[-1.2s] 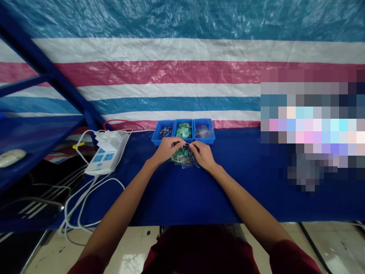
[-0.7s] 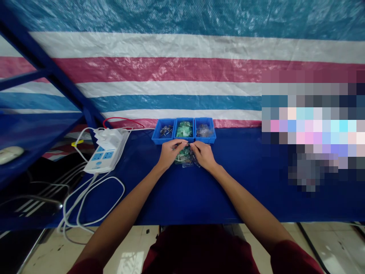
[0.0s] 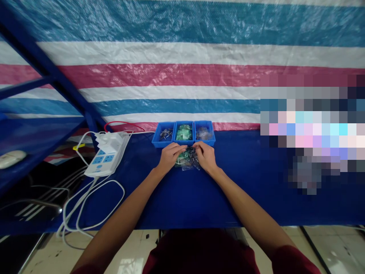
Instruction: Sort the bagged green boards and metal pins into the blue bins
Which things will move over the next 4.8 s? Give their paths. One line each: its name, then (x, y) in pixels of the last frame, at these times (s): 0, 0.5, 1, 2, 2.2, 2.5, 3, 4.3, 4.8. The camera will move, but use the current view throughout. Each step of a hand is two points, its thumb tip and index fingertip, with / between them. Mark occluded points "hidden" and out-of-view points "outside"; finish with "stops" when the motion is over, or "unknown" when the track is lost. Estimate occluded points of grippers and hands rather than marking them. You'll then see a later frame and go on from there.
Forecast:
bagged green circuit board: hidden hidden hidden (178, 155) (179, 155) (182, 153) (184, 151) (185, 146) (185, 146)
left hand: (184, 150)/(187, 147) (183, 148)/(184, 147) (184, 148)/(184, 150) (184, 158)/(183, 153) (184, 157)/(182, 154) (182, 151)/(180, 153) (179, 147)/(180, 148) (184, 147)/(181, 153) (179, 143)/(180, 150)
right hand: (198, 147)/(192, 148) (188, 150)/(186, 152) (191, 149)/(187, 148) (193, 147)/(191, 150) (194, 146)/(191, 150) (194, 146)/(191, 150) (189, 150)/(188, 150) (196, 148)/(190, 141) (193, 148)/(190, 148)

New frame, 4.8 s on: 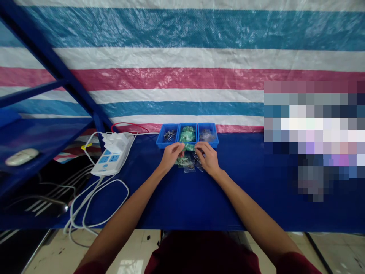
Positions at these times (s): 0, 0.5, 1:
bagged green circuit board: (189, 147) (189, 150) (190, 131)
left hand: (184, 144)/(184, 151) (189, 150)/(186, 152) (191, 135)/(189, 137)

